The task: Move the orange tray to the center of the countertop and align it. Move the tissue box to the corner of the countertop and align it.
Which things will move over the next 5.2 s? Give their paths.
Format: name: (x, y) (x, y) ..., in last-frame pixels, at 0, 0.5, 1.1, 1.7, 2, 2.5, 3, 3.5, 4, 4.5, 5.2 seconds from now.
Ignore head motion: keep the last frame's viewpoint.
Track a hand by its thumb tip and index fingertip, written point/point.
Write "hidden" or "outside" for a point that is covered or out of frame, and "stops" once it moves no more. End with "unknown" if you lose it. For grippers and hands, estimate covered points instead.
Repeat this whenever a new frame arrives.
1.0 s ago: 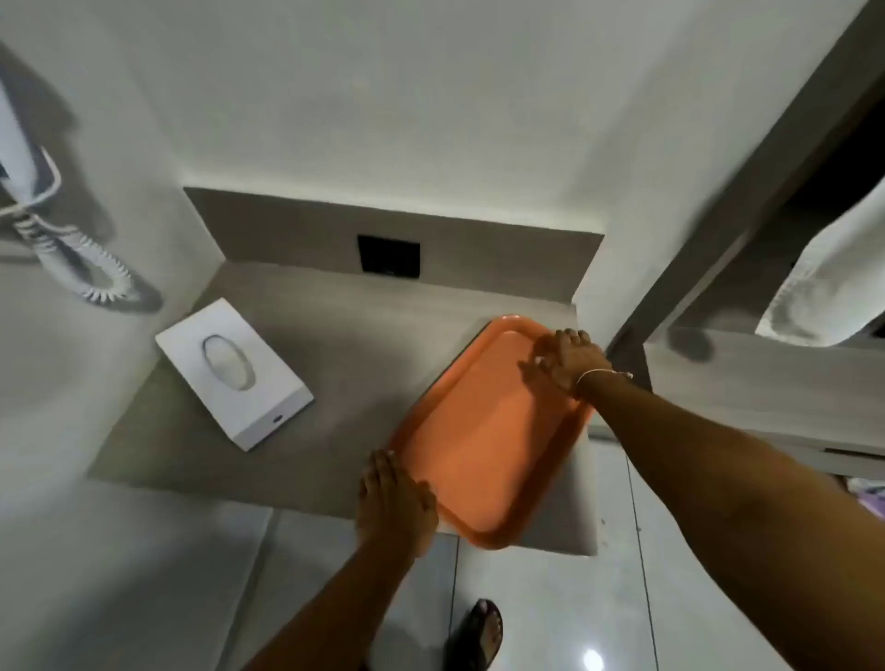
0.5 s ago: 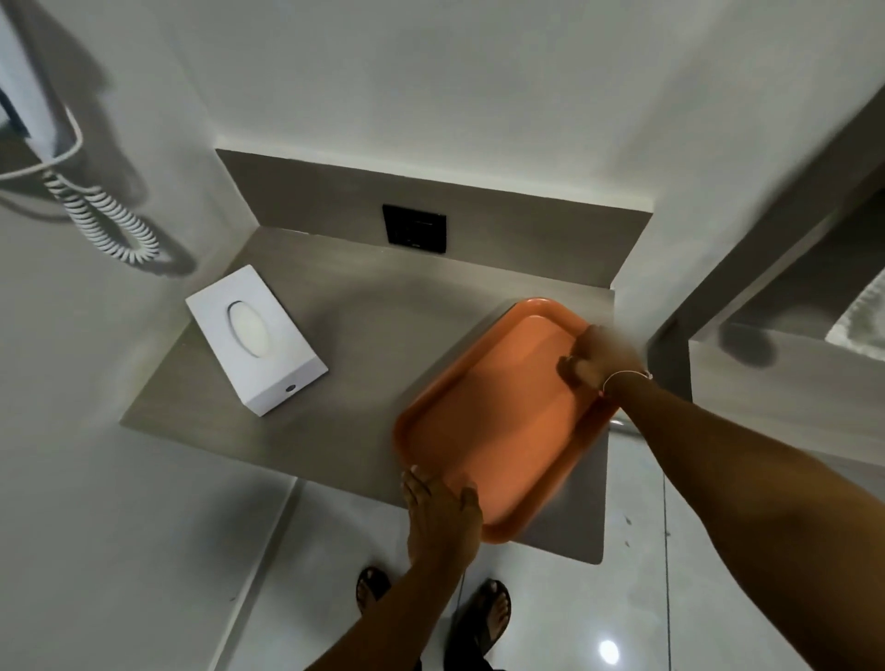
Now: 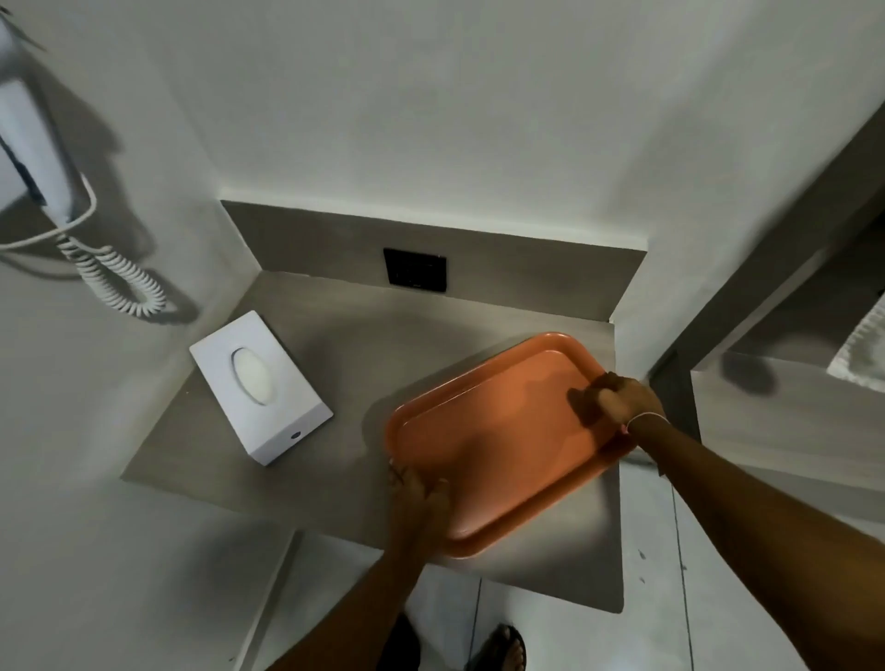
orange plastic tray: (506, 441) (469, 378) (459, 364) (462, 352) (467, 349) stops
white tissue box: (259, 385) (259, 385) (259, 385) (259, 385) (259, 385) (263, 384) (272, 388) (275, 377) (271, 326) (260, 316) (257, 311)
left hand: (448, 482)/(405, 464) (378, 356)/(375, 343) (383, 336)/(376, 324) (399, 417)/(389, 375) (403, 413)/(395, 371) (252, 385)/(219, 361) (253, 405)/(212, 383) (251, 387)/(223, 357) (237, 318)/(231, 293) (216, 367)/(198, 343) (232, 417)/(220, 394)
right hand: (573, 389)/(585, 389) (554, 371)/(557, 379) (534, 381)/(549, 375) (466, 428)/(492, 392) (473, 423)/(497, 388) (317, 365)/(321, 324) (285, 374)/(281, 342) (288, 373)/(292, 340) (263, 339)/(288, 309) (257, 368)/(264, 326) (261, 393)/(241, 349)

